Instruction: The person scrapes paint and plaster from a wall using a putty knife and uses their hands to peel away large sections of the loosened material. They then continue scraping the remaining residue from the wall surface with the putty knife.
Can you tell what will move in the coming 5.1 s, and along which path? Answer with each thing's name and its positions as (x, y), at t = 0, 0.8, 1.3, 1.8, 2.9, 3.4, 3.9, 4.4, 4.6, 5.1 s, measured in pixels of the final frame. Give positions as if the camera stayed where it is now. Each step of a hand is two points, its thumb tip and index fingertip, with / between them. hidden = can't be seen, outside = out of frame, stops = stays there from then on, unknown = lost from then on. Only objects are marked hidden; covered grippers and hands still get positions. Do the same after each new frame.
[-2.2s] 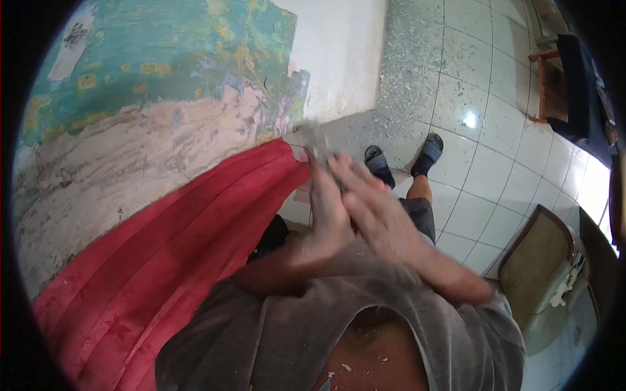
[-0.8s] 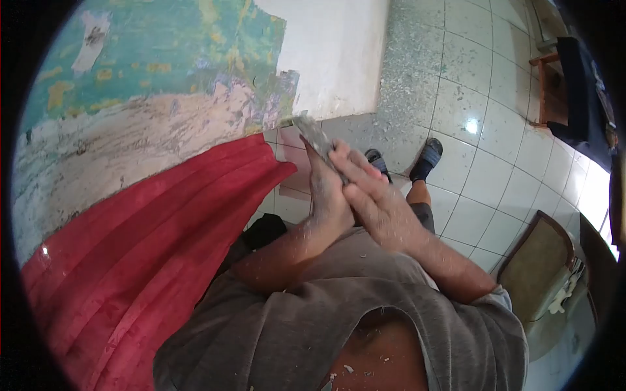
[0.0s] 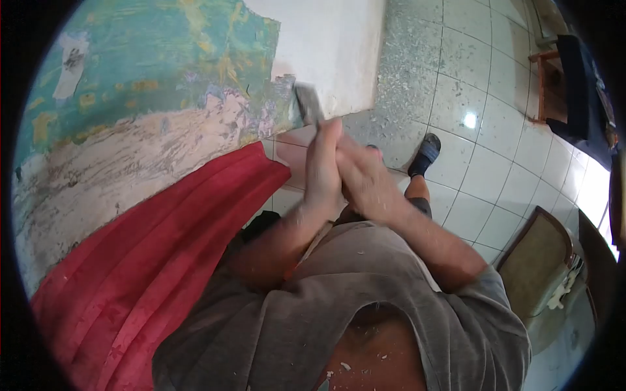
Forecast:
metal putty knife: (319, 117) (334, 146) (320, 112) (335, 168) (331, 141) (329, 133) (344, 135) (338, 140) (347, 159) (338, 82)
left hand: (328, 121)/(351, 146) (354, 145)/(376, 165) (328, 110)/(349, 119) (348, 160)/(383, 171) (365, 148)/(378, 170) (357, 138)/(378, 162) (377, 139)/(392, 166) (368, 136)/(383, 166) (369, 151)/(380, 179) (345, 78)/(360, 99)
right hand: (339, 173)/(325, 145) (364, 183)/(348, 156) (346, 154)/(328, 132) (360, 206)/(352, 177) (360, 184)/(346, 167) (360, 174)/(350, 160) (373, 175)/(360, 163) (371, 175)/(356, 162) (371, 186)/(360, 176) (355, 117)/(345, 105)

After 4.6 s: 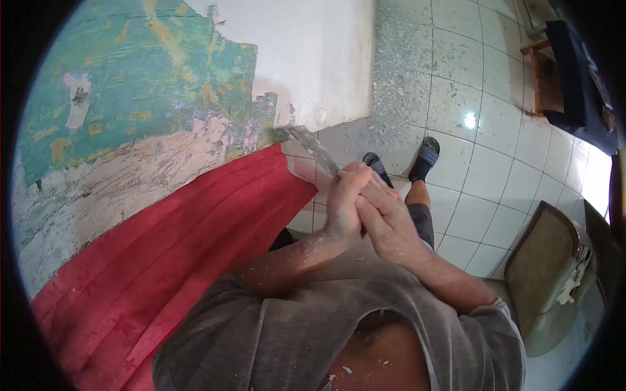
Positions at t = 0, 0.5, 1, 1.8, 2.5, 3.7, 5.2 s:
metal putty knife: (331, 167) (318, 95) (317, 165) (325, 153) (332, 153) (309, 125) (336, 125)
left hand: (351, 157)/(364, 184) (325, 90)/(342, 109) (340, 167)/(364, 187) (352, 157)/(372, 182) (356, 159)/(377, 179) (331, 130)/(358, 155) (358, 127)/(378, 145)
right hand: (354, 191)/(345, 183) (335, 127)/(327, 116) (343, 200)/(332, 186) (348, 187)/(340, 176) (348, 193)/(344, 180) (331, 167)/(324, 155) (357, 158)/(351, 149)

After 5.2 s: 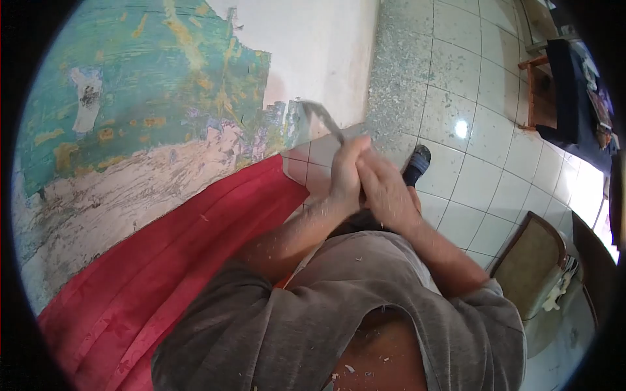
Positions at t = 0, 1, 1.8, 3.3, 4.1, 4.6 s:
metal putty knife: (339, 137) (328, 143) (324, 163) (306, 87) (347, 143) (343, 159)
left hand: (361, 140)/(378, 158) (354, 141)/(369, 167) (357, 162)/(364, 179) (329, 97)/(343, 111) (367, 139)/(394, 168) (355, 156)/(380, 184)
right hand: (358, 170)/(352, 161) (351, 184)/(345, 170) (348, 178)/(342, 164) (335, 124)/(326, 127) (367, 178)/(359, 155) (355, 197)/(345, 176)

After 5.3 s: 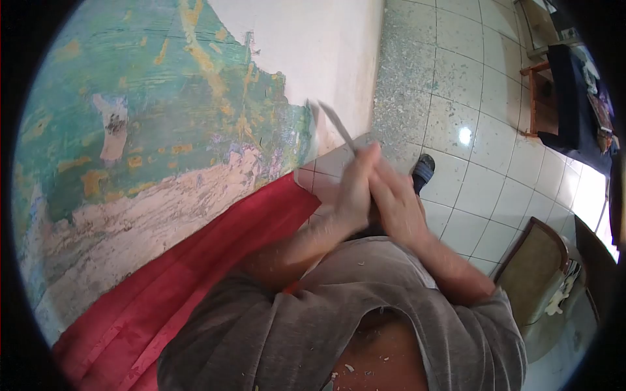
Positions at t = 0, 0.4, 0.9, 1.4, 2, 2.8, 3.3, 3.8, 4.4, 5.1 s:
metal putty knife: (351, 145) (358, 155) (352, 150) (347, 159) (349, 141) (351, 169) (359, 120) (337, 115) (356, 154) (359, 152)
left hand: (367, 145)/(390, 170) (375, 153)/(391, 171) (369, 147)/(391, 174) (365, 156)/(379, 177) (367, 137)/(387, 163) (365, 160)/(384, 184) (375, 112)/(398, 140) (351, 110)/(375, 138) (375, 148)/(389, 175) (381, 149)/(395, 176)
right hand: (367, 185)/(364, 173) (375, 176)/(371, 155) (378, 187)/(368, 164) (369, 184)/(357, 168) (375, 177)/(362, 162) (378, 207)/(369, 193) (381, 155)/(372, 127) (356, 163)/(344, 139) (382, 179)/(368, 158) (382, 191)/(368, 164)

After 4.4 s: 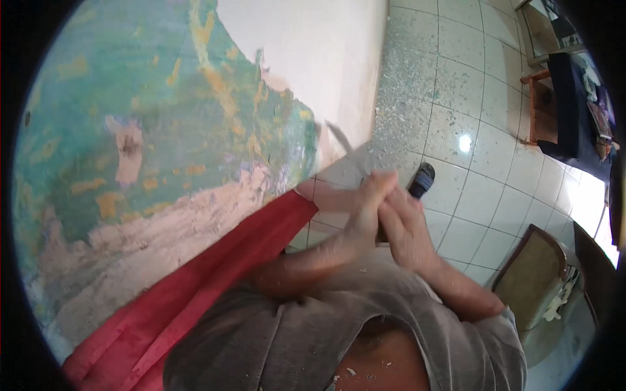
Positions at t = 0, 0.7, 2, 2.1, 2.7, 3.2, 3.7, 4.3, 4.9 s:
metal putty knife: (360, 169) (362, 167) (343, 148) (346, 122) (355, 165) (340, 110) (362, 149) (353, 168) (345, 128)
left hand: (378, 163)/(391, 189) (383, 164)/(397, 191) (367, 145)/(382, 171) (363, 119)/(380, 144) (376, 150)/(389, 173) (363, 104)/(380, 131) (387, 142)/(397, 161) (381, 159)/(393, 190) (372, 120)/(395, 157)
right hand: (384, 194)/(371, 174) (383, 205)/(371, 179) (373, 182)/(362, 167) (365, 168)/(354, 157) (377, 187)/(369, 174) (361, 151)/(358, 151) (384, 185)/(376, 170) (384, 196)/(366, 167) (373, 163)/(357, 130)

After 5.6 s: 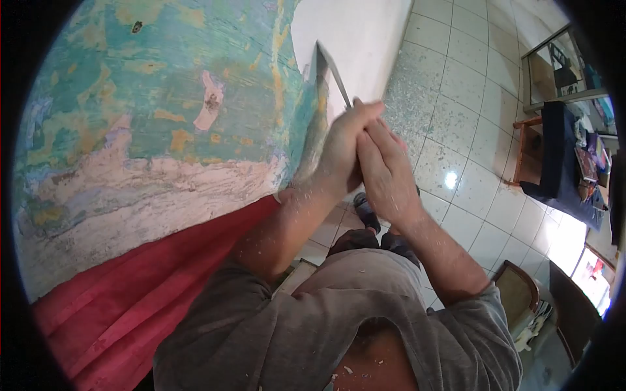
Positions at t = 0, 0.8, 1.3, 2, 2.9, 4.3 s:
metal putty knife: (348, 105) (362, 152) (342, 118) (336, 86) (388, 124) (435, 102)
left hand: (369, 107)/(378, 133) (391, 153)/(395, 168) (368, 116)/(378, 145) (371, 83)/(384, 106) (412, 115)/(428, 140) (295, 187)/(297, 154)
right hand: (364, 136)/(354, 117) (379, 182)/(371, 162) (360, 172)/(353, 156) (362, 142)/(360, 141) (414, 162)/(397, 144) (475, 151)/(453, 99)

